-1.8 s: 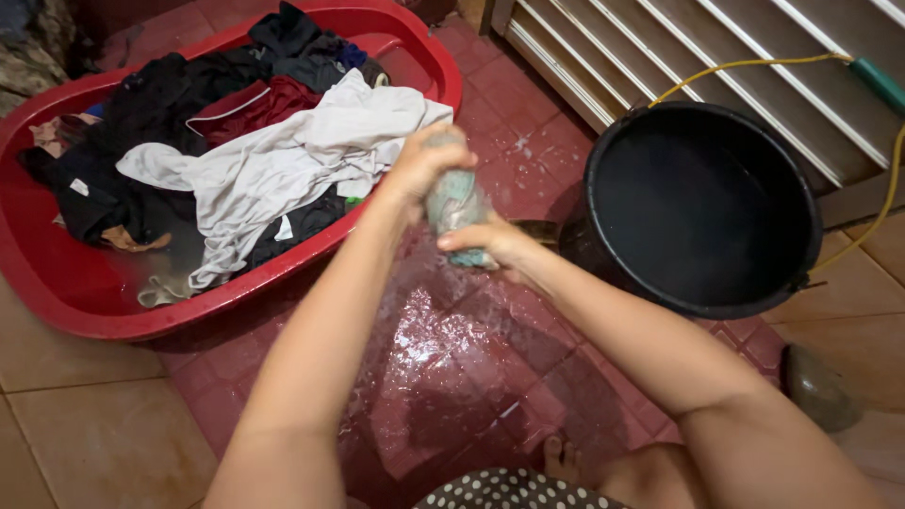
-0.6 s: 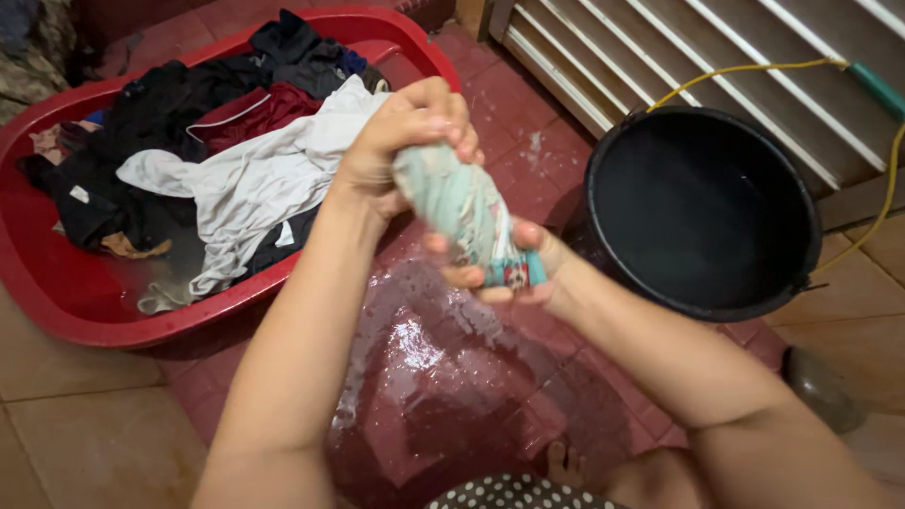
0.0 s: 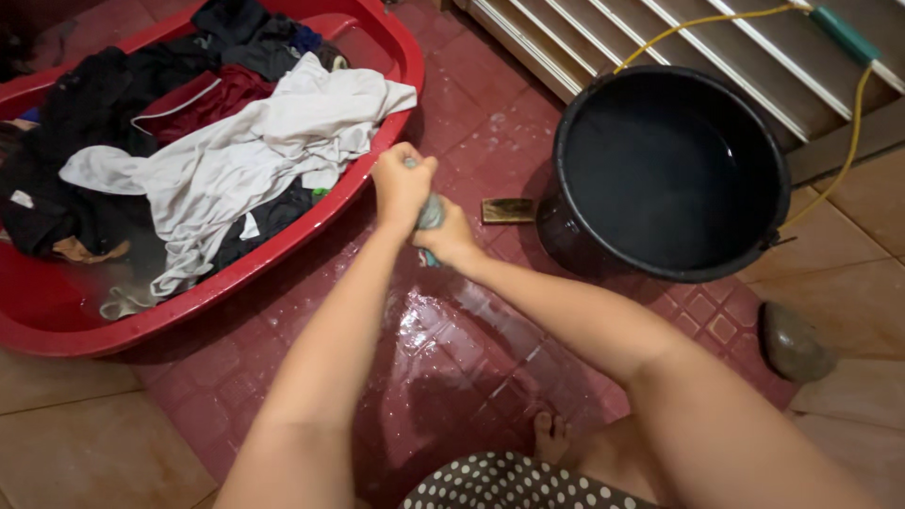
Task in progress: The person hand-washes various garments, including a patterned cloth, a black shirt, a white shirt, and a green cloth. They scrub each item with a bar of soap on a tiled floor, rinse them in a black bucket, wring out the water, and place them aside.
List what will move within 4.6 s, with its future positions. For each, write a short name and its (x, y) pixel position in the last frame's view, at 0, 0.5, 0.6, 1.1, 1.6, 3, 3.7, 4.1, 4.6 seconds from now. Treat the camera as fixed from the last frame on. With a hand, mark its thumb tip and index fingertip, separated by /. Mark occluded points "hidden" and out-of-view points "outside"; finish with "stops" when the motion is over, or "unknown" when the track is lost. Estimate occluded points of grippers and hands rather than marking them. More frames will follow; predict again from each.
light green patterned cloth: (428, 215) (444, 193) (452, 175) (531, 196) (832, 340) hidden hidden hidden hidden
left hand: (430, 160)/(420, 166) (444, 147)/(408, 155) (442, 153)/(435, 163) (553, 208)/(550, 152) (782, 346)/(808, 315) (259, 163)/(206, 123) (97, 240)/(77, 239) (83, 220)/(60, 224) (67, 236)/(63, 239)
right hand: (407, 233)/(415, 205) (433, 227)/(456, 172) (455, 219)/(462, 169) (532, 248)/(548, 171) (849, 340)/(893, 331) (349, 156)/(331, 112) (280, 226)/(264, 193) (295, 233)/(276, 201) (304, 219)/(288, 190)

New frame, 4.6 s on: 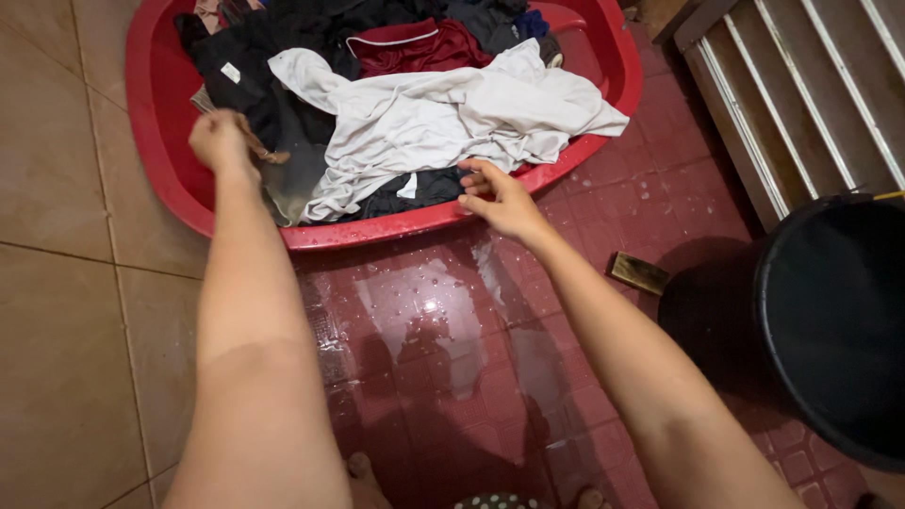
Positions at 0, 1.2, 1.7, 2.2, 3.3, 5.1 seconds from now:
black shirt with moon print: (247, 92) (497, 162) (818, 244) (672, 367) (472, 317) (475, 329)
wooden scrub brush: (639, 273) (639, 273) (639, 273) hidden (646, 283) (570, 232)
left hand: (239, 113)/(233, 114) (626, 175)/(600, 137) (555, 148)/(523, 151) (590, 279)/(553, 255) (442, 439)/(445, 368) (438, 407)/(404, 345)
right hand: (465, 203)/(462, 167) (696, 148)/(734, 134) outside outside (626, 291)/(644, 268) (566, 238)/(561, 217)

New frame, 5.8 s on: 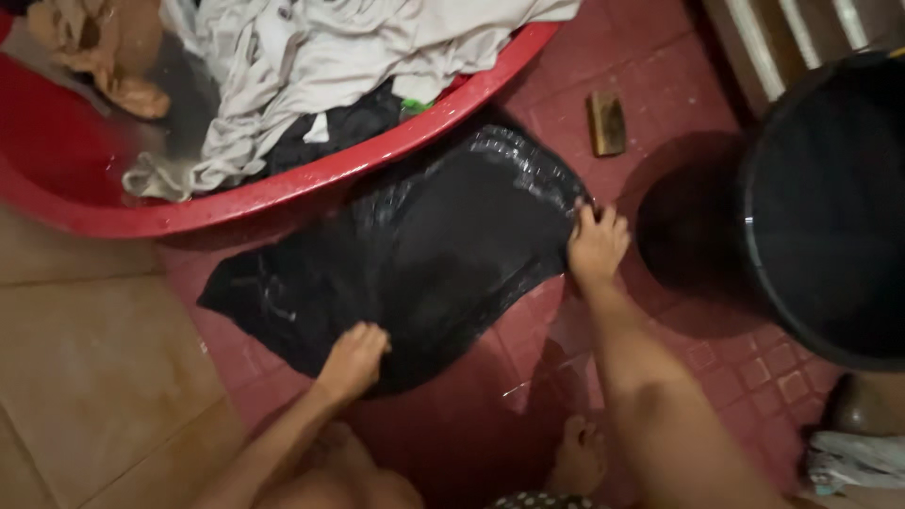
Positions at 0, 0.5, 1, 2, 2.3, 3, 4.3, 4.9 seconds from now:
black shirt with moon print: (417, 262) (430, 278) (440, 263) (413, 277) (421, 276) (460, 220) (430, 250) (457, 223)
wooden scrub brush: (607, 123) (610, 118) (360, 266) (582, 128) (629, 136) stops
left hand: (378, 349)/(381, 346) (377, 335)/(346, 285) (380, 342)/(336, 283) (371, 331)/(328, 281) (403, 288)/(352, 226) (517, 158)/(517, 143) (291, 324)/(232, 346) (385, 321)/(397, 280)
right hand: (574, 214)/(578, 203) (575, 157)/(606, 118) (398, 259)/(396, 253) (556, 172)/(572, 142) (537, 235)/(588, 230) (466, 267)/(486, 229) (560, 225)/(572, 215) (619, 160)/(633, 149)

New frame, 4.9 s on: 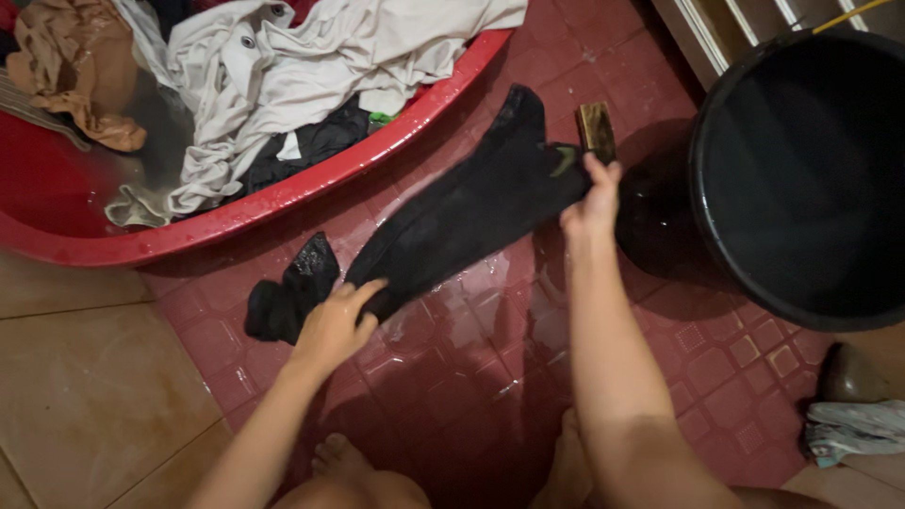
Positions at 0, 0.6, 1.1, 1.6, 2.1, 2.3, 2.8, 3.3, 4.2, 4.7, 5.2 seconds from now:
black shirt with moon print: (438, 226) (438, 233) (477, 221) (417, 235) (431, 252) (419, 265) (412, 271) (420, 270) (409, 251) (404, 258) (393, 261)
wooden scrub brush: (595, 131) (595, 131) (595, 131) (595, 131) (596, 120) (586, 132) (413, 150) (472, 123) (506, 210) (468, 209) (432, 192)
left hand: (376, 325)/(384, 285) (445, 293)/(415, 259) (335, 272)/(328, 238) (388, 360)/(398, 332) (387, 332)/(373, 275) (380, 368)/(363, 325) (382, 336)/(333, 284) (385, 338)/(333, 287) (360, 346)/(361, 346) (341, 361)/(342, 354) (341, 364)/(342, 356)
right hand: (589, 154)/(603, 143) (596, 133)/(618, 92) (650, 92)/(677, 56) (574, 199)/(571, 190) (574, 151)/(612, 110) (573, 156)/(603, 133) (421, 192)/(411, 185) (469, 165)/(466, 152) (504, 243)/(485, 232) (482, 216)/(483, 220) (437, 218)/(433, 211)

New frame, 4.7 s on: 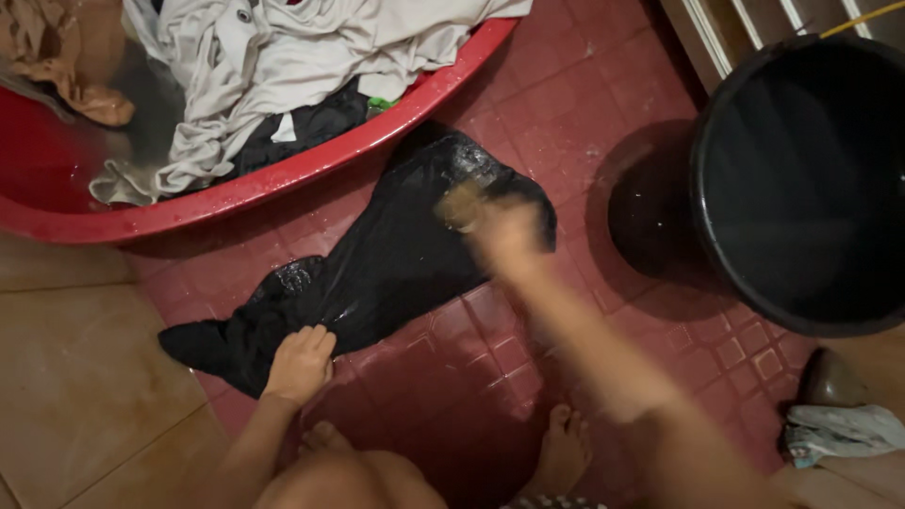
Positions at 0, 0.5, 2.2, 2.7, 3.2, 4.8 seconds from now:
black shirt with moon print: (396, 254) (385, 257) hidden (774, 188) (782, 203) (788, 12)
wooden scrub brush: (464, 208) (426, 187) (584, 143) stops
right hand: (478, 215)/(478, 219) (432, 215)/(428, 208) unknown

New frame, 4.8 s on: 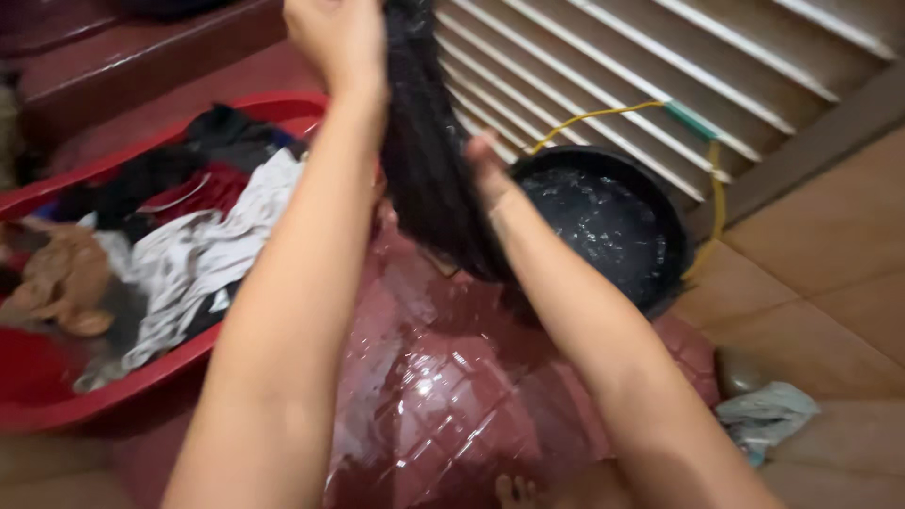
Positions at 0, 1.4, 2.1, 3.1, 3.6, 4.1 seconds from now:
black shirt with moon print: (428, 156) (407, 298) (405, 289) (408, 256) (399, 248) (429, 167)
right hand: (478, 131)/(406, 142) (425, 249)/(369, 291) (422, 287)/(411, 275) (405, 233)/(399, 225) (385, 228)/(396, 215) (386, 179)/(411, 169)

